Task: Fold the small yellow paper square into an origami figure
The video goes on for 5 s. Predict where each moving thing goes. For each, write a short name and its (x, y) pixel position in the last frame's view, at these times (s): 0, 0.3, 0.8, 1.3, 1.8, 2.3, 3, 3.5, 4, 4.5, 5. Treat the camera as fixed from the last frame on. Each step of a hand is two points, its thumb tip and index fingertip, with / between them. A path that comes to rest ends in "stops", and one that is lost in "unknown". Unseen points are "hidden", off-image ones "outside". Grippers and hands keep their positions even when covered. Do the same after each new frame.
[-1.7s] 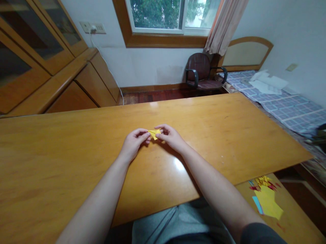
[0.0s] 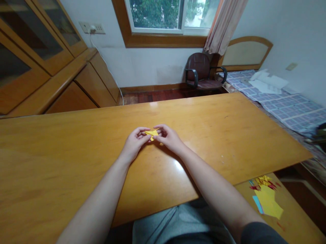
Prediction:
right hand: (154, 138)/(154, 130) (154, 136)/(154, 133) (153, 136)/(153, 136) (154, 137)/(153, 138) (153, 137)/(153, 139) (154, 136)/(153, 134) (153, 134)/(154, 133) (153, 134)/(156, 135) stops

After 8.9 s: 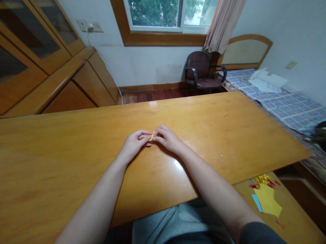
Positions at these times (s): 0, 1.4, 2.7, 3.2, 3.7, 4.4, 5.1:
right hand: (153, 138)/(154, 139) (154, 135)/(156, 136) (154, 135)/(155, 136) (154, 135)/(155, 136) (155, 133)/(157, 127) stops

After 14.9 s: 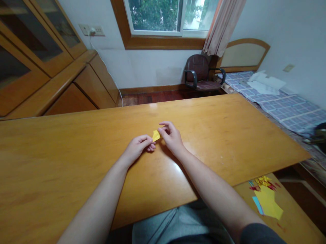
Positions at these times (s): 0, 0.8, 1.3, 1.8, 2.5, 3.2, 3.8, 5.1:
right hand: (160, 130)/(160, 125) (160, 129)/(160, 125) (161, 129)/(160, 125) (158, 131)/(158, 125) (155, 135)/(157, 124) (154, 138)/(156, 125) (154, 136)/(156, 125) (156, 132)/(157, 128)

